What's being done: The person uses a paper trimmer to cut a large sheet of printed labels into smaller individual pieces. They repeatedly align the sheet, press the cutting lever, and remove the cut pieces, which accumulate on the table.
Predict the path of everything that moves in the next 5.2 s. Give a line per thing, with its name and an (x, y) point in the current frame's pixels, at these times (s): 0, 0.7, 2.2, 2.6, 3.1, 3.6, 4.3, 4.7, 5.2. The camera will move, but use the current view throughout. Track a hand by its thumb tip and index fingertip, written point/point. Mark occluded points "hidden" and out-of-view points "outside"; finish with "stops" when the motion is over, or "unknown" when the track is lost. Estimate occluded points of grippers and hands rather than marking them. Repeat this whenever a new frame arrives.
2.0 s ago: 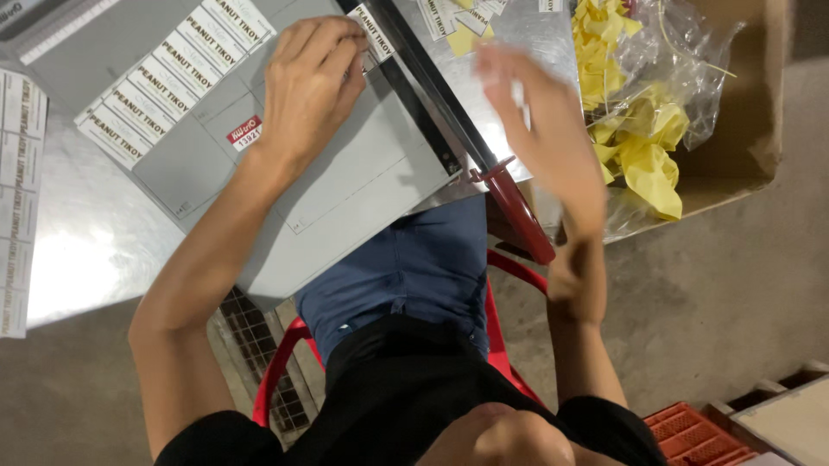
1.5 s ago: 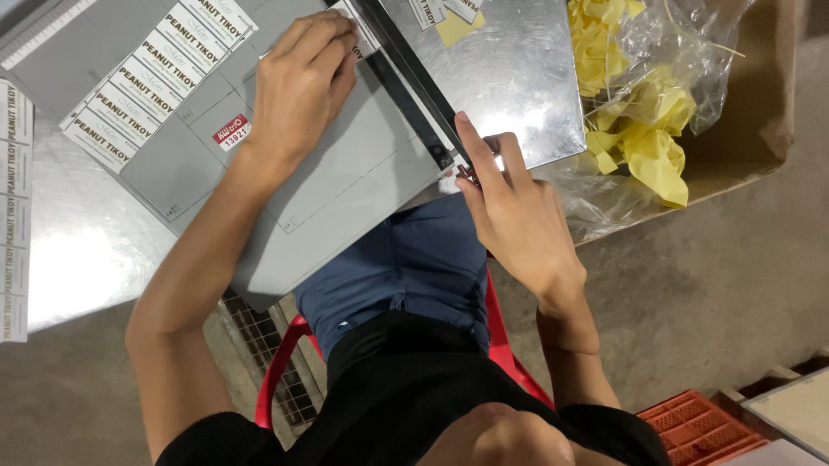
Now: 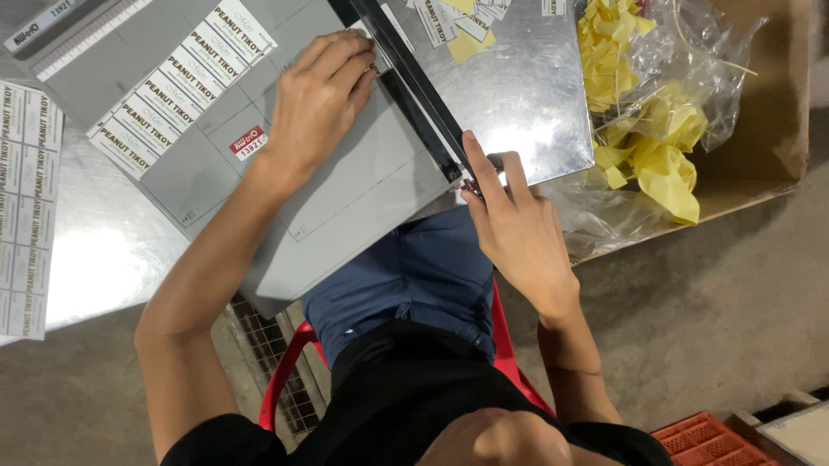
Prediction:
black trimmer lever with red handle: (417, 80) (420, 82) (479, 118) stops
short white Peanut Tikoy label strip: (369, 49) (372, 49) (382, 39) (398, 41) (396, 34) stops
left hand: (371, 74)/(371, 59) (371, 73)/(373, 59) (379, 76)/(382, 61) (396, 71)/(399, 52) (396, 66)/(399, 50) stops
right hand: (464, 195)/(467, 134) (464, 194)/(469, 133) (479, 96)/(487, 42) (412, 55)/(407, 24) (418, 31)/(402, 9) (404, 24)/outside (404, 16)/outside (414, 7)/outside (435, 68)/(427, 42)

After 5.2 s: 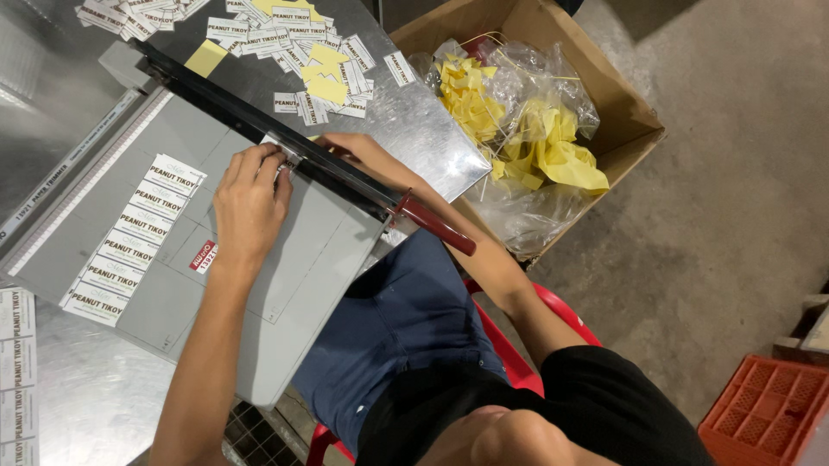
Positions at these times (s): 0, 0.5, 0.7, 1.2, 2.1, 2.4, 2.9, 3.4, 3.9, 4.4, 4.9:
black trimmer lever with red handle: (308, 151) (308, 151) (308, 151) (308, 151) (314, 159) (311, 149) (305, 149) (304, 135) (314, 148) (317, 156) (322, 160)
short white Peanut Tikoy label strip: (278, 151) (279, 153) (276, 148) (287, 165) (279, 159) (278, 161) (278, 162) (276, 142) (297, 168) stops
left hand: (285, 171)/(282, 160) (286, 173)/(283, 161) (288, 180)/(284, 169) (293, 183)/(289, 169) (285, 179)/(281, 167) (283, 180)/(281, 161) (283, 181)/(281, 161) (282, 178)/(281, 164) (287, 186)/(289, 177) (295, 184)/(291, 172) (295, 185)/(289, 171)
right hand: (315, 163)/(303, 151) (335, 189)/(328, 163) (333, 156)/(327, 137) (357, 166)/(338, 154) (394, 225)/(364, 169) (395, 212)/(364, 152) (415, 224)/(398, 163) (426, 223)/(396, 168) (398, 225)/(380, 164) (396, 227)/(374, 163) (417, 221)/(371, 165)

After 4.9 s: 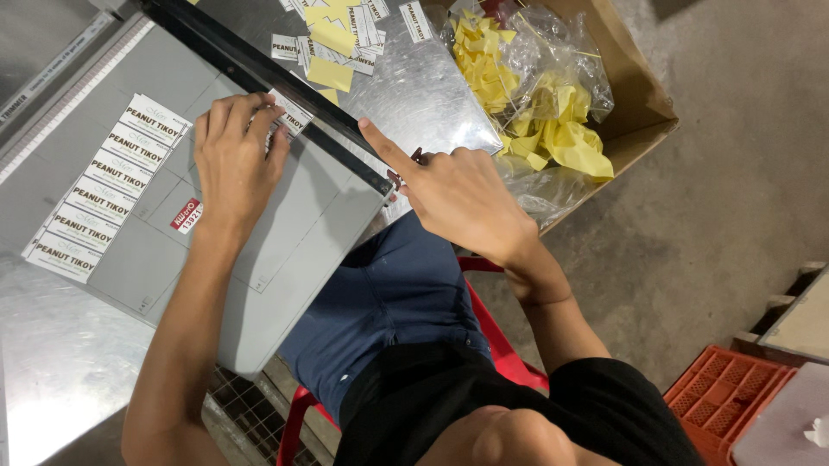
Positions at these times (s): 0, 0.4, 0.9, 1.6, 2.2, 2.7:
black trimmer lever with red handle: (315, 102) (305, 99) (299, 98) (309, 126) (314, 132) (313, 136)
short white Peanut Tikoy label strip: (286, 115) (287, 120) (284, 126) (277, 132) (276, 136) (277, 140)
left hand: (282, 131)/(276, 115) (281, 133)/(281, 112) (266, 134)/(277, 112) (259, 156)/(262, 138) (268, 152)/(262, 141) (266, 152)/(263, 142)
right hand: (413, 185)/(369, 117) (413, 189)/(367, 113) (419, 181)/(363, 118) (387, 191)/(354, 130) (390, 197)/(364, 138) (384, 202)/(358, 141)

